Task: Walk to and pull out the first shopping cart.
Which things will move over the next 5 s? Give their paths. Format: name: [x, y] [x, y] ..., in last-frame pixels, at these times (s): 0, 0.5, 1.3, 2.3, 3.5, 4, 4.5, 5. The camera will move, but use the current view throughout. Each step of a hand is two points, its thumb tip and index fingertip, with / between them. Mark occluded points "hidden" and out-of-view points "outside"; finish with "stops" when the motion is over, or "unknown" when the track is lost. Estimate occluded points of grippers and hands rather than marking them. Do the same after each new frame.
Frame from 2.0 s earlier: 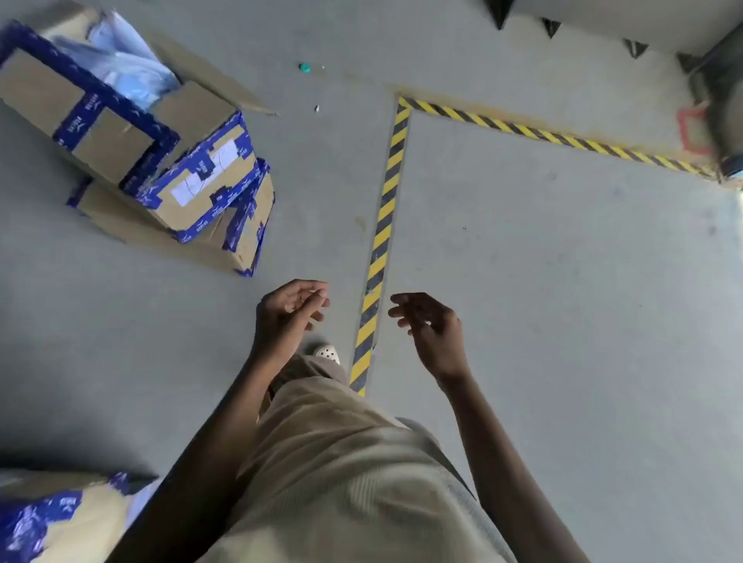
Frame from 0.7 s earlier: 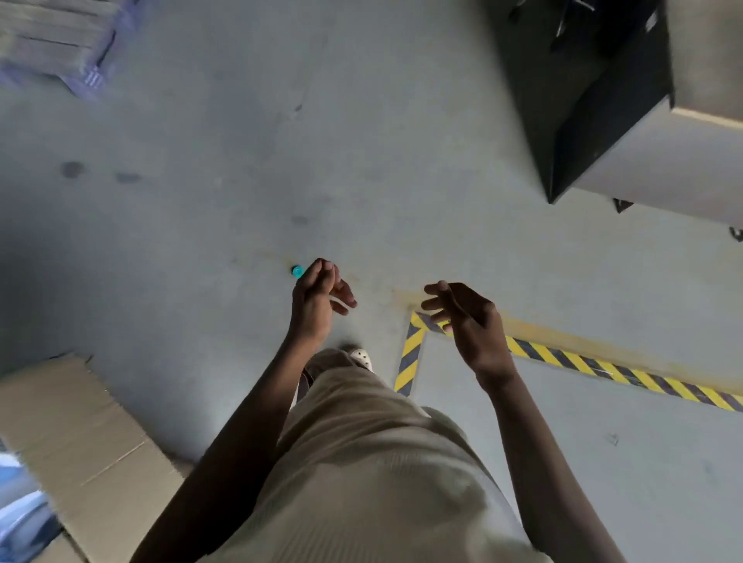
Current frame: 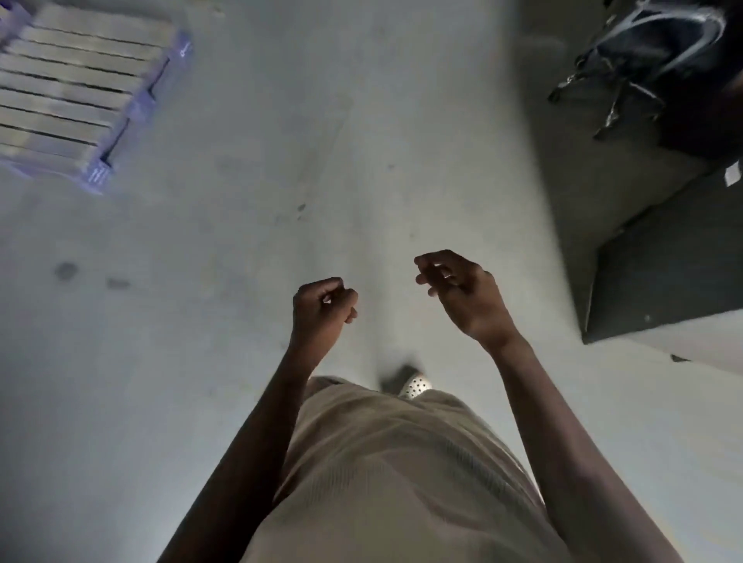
left hand: [347, 299]/[338, 314] [342, 102]/[335, 89] outside outside outside outside outside outside
right hand: [422, 265]/[416, 267] [390, 53]/[385, 62] outside outside outside outside outside outside

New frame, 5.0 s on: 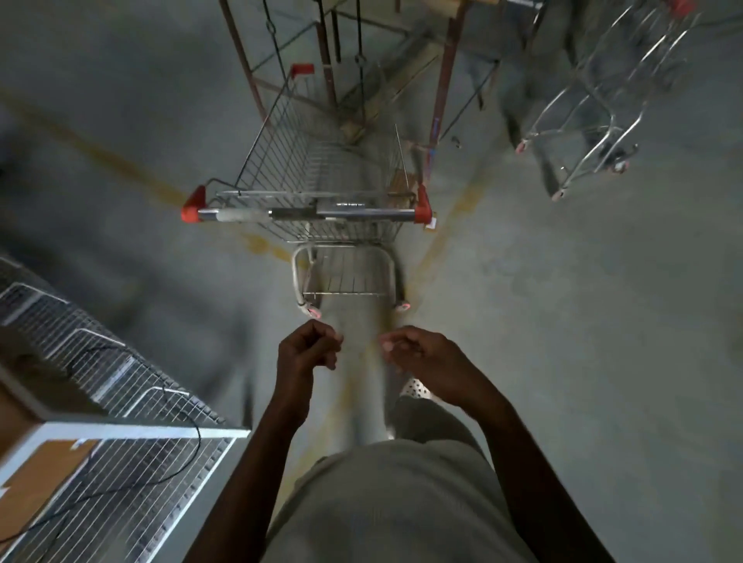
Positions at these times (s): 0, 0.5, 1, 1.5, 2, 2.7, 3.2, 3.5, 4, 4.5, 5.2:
metal shopping cart with red handle ends: [331, 174] [326, 119] [312, 127] [316, 108] [360, 105] [472, 130] [608, 170] [696, 207] outside outside outside
left hand: [337, 340]/[335, 346] [315, 214]/[304, 197] [289, 215]/[254, 215] [277, 186]/[246, 179] [293, 163]/[274, 152] [398, 174]/[386, 154] [495, 188]/[500, 178] [567, 211]/[560, 199] [682, 251]/[685, 223] outside outside
right hand: [388, 346]/[380, 342] [369, 191]/[366, 192] [374, 192]/[381, 217] [342, 172]/[360, 208] [327, 167]/[362, 207] [430, 191]/[450, 239] [527, 217]/[531, 277] [592, 250]/[588, 311] [715, 288]/[693, 346] outside outside

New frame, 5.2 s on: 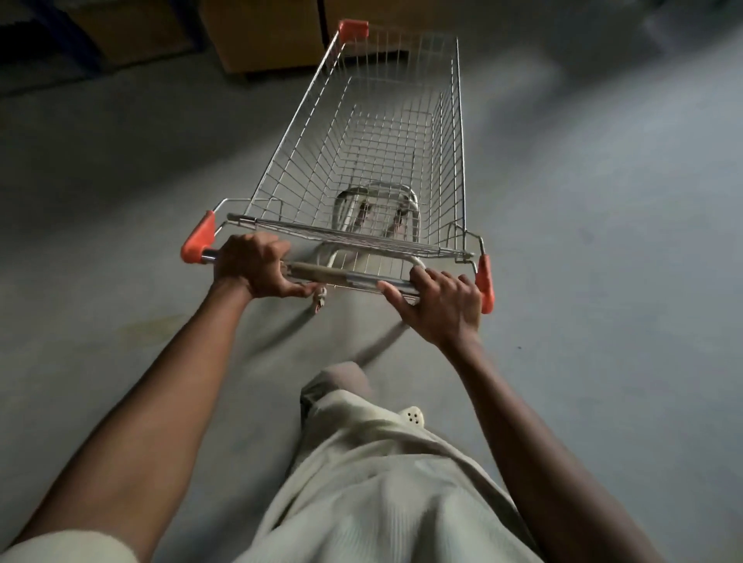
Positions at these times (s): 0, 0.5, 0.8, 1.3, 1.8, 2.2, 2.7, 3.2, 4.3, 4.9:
metal shopping cart with red handle ends: [371, 168] [460, 7] outside outside outside outside outside outside outside outside
left hand: [316, 284]/[274, 264] [399, 95]/[365, 88] [455, 40]/[426, 28] outside outside outside outside outside outside outside
right hand: [385, 282]/[421, 288] [456, 106]/[479, 122] [513, 45]/[531, 67] outside/[650, 15] outside outside outside outside outside outside

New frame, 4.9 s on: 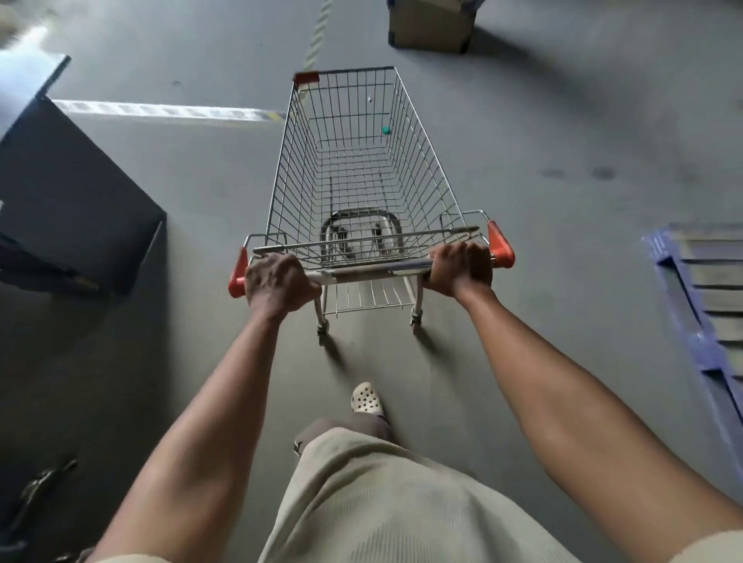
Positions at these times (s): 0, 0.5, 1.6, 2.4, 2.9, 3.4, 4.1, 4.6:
metal shopping cart with red handle ends: [358, 188] [385, 50] outside outside outside outside outside outside
left hand: [313, 284]/[294, 285] [350, 128]/[336, 130] outside outside outside outside outside outside
right hand: [427, 266]/[442, 269] [440, 122]/[452, 113] outside outside outside outside outside outside

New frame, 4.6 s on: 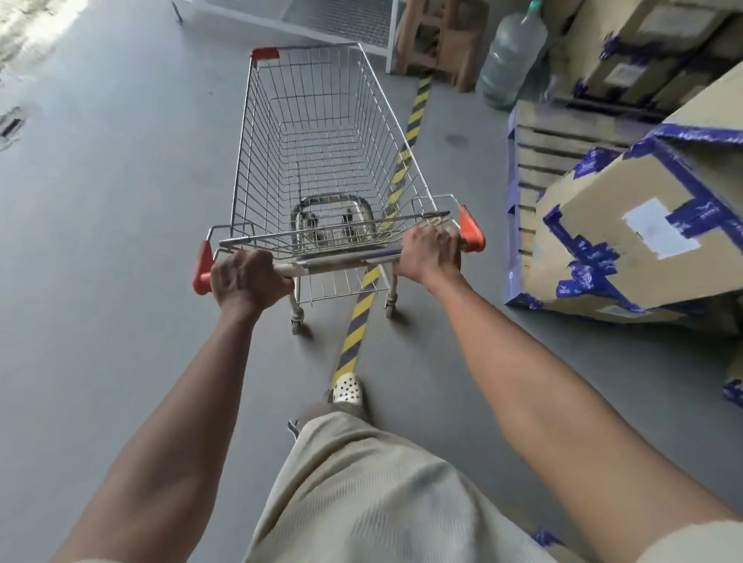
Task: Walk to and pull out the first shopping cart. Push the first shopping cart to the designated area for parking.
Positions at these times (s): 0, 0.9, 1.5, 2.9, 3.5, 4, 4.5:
metal shopping cart with red handle ends: [325, 172] outside outside outside outside outside [254, 63]
left hand: [282, 275]/[267, 277] [396, 56]/[390, 60] outside outside outside outside outside/[421, 9]
right hand: [404, 253]/[412, 251] [459, 23]/[458, 26] outside outside outside outside outside

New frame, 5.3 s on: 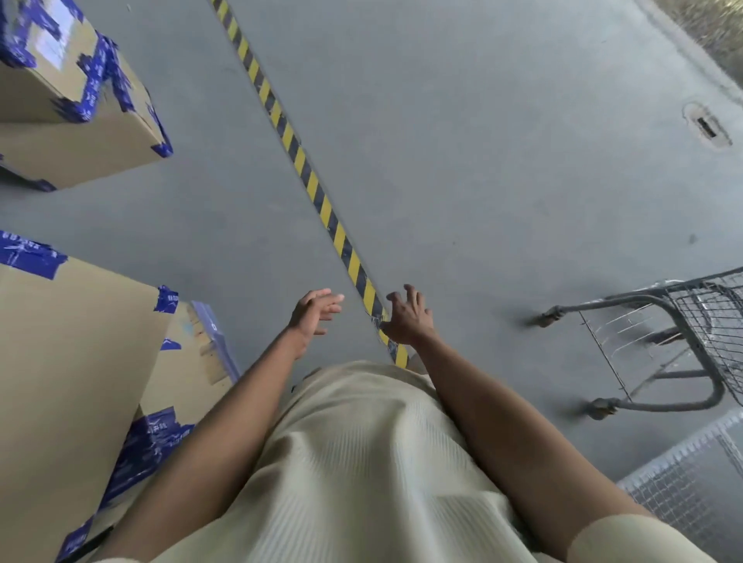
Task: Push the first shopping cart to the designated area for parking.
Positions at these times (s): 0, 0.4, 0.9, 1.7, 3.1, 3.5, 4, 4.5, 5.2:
left hand: [342, 297]/[334, 293] [272, 216]/[272, 217] [156, 56]/[161, 63] outside outside outside outside outside outside
right hand: [384, 326]/[393, 299] [308, 224]/[314, 220] [179, 64]/[176, 61] outside outside outside outside outside outside

